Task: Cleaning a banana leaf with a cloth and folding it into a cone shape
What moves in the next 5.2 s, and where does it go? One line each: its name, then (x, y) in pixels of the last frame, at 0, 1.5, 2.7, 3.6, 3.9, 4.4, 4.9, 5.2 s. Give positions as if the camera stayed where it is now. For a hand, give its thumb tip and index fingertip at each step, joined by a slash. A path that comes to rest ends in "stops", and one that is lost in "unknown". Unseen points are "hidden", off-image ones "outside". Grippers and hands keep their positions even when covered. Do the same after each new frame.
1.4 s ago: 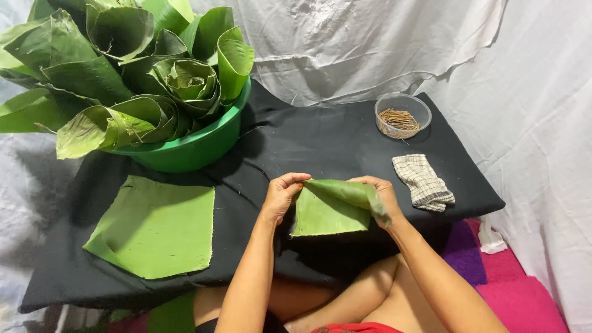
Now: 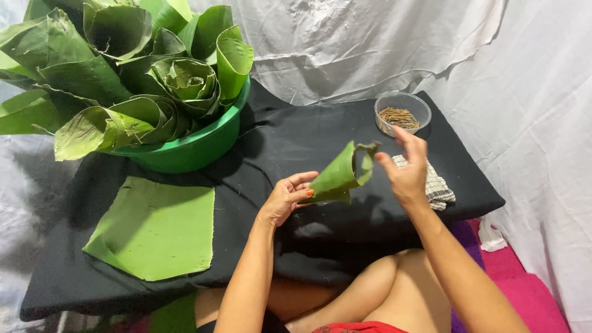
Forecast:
banana leaf rolled into a cone: (340, 176) (358, 177) (336, 176) (352, 127) (344, 125) stops
small wooden toothpick: hidden hidden hidden hidden hidden hidden (384, 114) (360, 134)
left hand: (313, 193)/(314, 174) (348, 190)/(352, 177) (334, 175)/(332, 170) (355, 135)/(357, 118) (354, 131)/(353, 116) (354, 135)/(353, 120) (352, 133)/(348, 115) (352, 136)/(351, 115)
right hand: (373, 154)/(393, 127) (354, 184)/(359, 164) (349, 196)/(352, 175) (395, 124)/(394, 118) (391, 125)/(390, 121) (380, 136)/(381, 135) (388, 117)/(387, 110) (366, 136)/(362, 132)

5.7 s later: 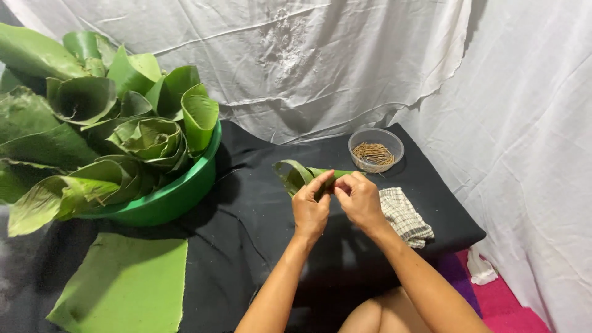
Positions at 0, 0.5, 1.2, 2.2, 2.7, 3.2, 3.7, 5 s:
banana leaf rolled into a cone: (313, 179) (312, 194) (308, 201) (296, 198) (305, 211) (302, 216) (294, 213) (289, 214)
small wooden toothpick: (331, 189) (323, 201) (319, 208) hidden hidden hidden hidden hidden
left hand: (328, 196)/(333, 172) (312, 198)/(308, 181) (313, 208)/(308, 186) (284, 204)/(254, 174) (293, 218)/(286, 190) (288, 221)/(280, 197) (300, 232)/(255, 202) (286, 232)/(271, 203)
right hand: (335, 192)/(335, 190) (326, 202)/(324, 198) (321, 208)/(323, 204) (337, 220)/(338, 208) (333, 230)/(333, 216) (331, 235)/(324, 224) (316, 248)/(325, 217) (311, 204)/(304, 198)

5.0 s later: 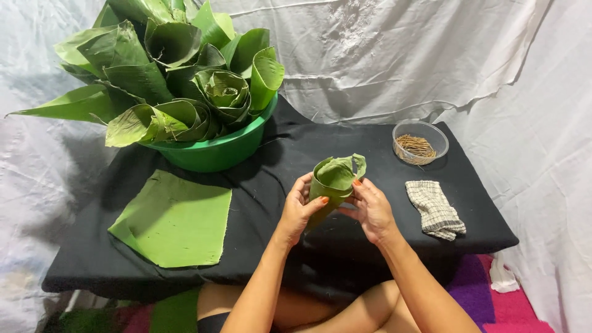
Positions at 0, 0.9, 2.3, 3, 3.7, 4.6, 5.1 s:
banana leaf rolled into a cone: (333, 185) (332, 204) (272, 188) (259, 79) (234, 69) stops
leaf cone with pale ragged flap: (146, 123) (146, 123) (146, 123) (146, 123) (146, 123) (172, 116) (174, 111)
left hand: (330, 199)/(319, 172) (328, 208)/(334, 201) (232, 171)/(212, 161) (208, 63)/(201, 59) (214, 40)/(216, 43) (171, 119)/(173, 124) (178, 116)/(189, 123)
right hand: (356, 180)/(348, 175) (343, 188)/(346, 176) (291, 183)/(285, 165) (282, 92)/(278, 68) (243, 68)/(247, 58) (242, 82)/(260, 55) (246, 90)/(257, 64)

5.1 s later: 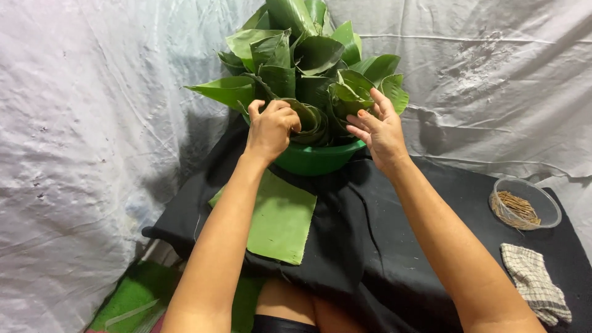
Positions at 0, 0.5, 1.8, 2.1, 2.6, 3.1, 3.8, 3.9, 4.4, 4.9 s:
bright green square banana leaf: (271, 216) (271, 216) (267, 197) (302, 199) (382, 218) (429, 237) stops
white checked cloth: (535, 282) (535, 282) (535, 282) (535, 282) (535, 282) (535, 282) (538, 267) (516, 253) (453, 252) (440, 247)
left hand: (289, 122)/(297, 130) (269, 126)/(277, 116) (219, 212)/(214, 197) (250, 212)/(245, 196) (331, 229)/(333, 180) (378, 248)/(387, 227) (384, 247)/(382, 231) (384, 250)/(382, 228) (383, 263)/(384, 233) (382, 264)/(384, 233)
right hand: (360, 112)/(375, 90) (345, 131)/(365, 105) (310, 215)/(326, 201) (347, 213)/(352, 200) (429, 226)/(437, 215) (476, 241)/(483, 227) (518, 261)/(510, 242) (494, 251)/(489, 234) (428, 251)/(423, 236) (417, 246)/(411, 231)

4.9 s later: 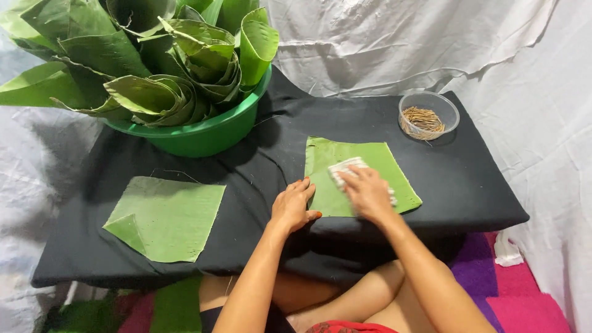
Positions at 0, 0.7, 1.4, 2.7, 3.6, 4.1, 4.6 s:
white checked cloth: (359, 182) (370, 161) (378, 164) (395, 192) (363, 188) (396, 185) (369, 162)
right hand: (346, 187)/(338, 175) (356, 160)/(351, 151) (360, 162)/(359, 153) (379, 192)/(375, 179) (348, 189)/(342, 178) (380, 183)/(376, 173) (355, 161)/(352, 152)

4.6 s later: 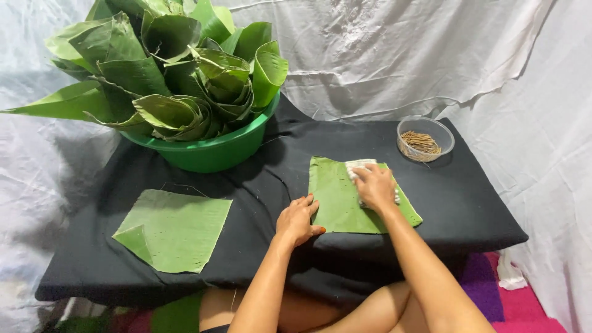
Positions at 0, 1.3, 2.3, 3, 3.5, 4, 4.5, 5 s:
white checked cloth: (370, 180) (394, 203) (377, 206) (364, 202) (378, 179) (356, 182) (350, 201) (402, 205)
right hand: (356, 179)/(354, 171) (381, 205)/(374, 194) (362, 209)/(358, 199) (351, 205)/(348, 196) (366, 179)/(361, 172) (345, 188)/(339, 178) (339, 213)/(332, 202) (391, 208)/(382, 200)

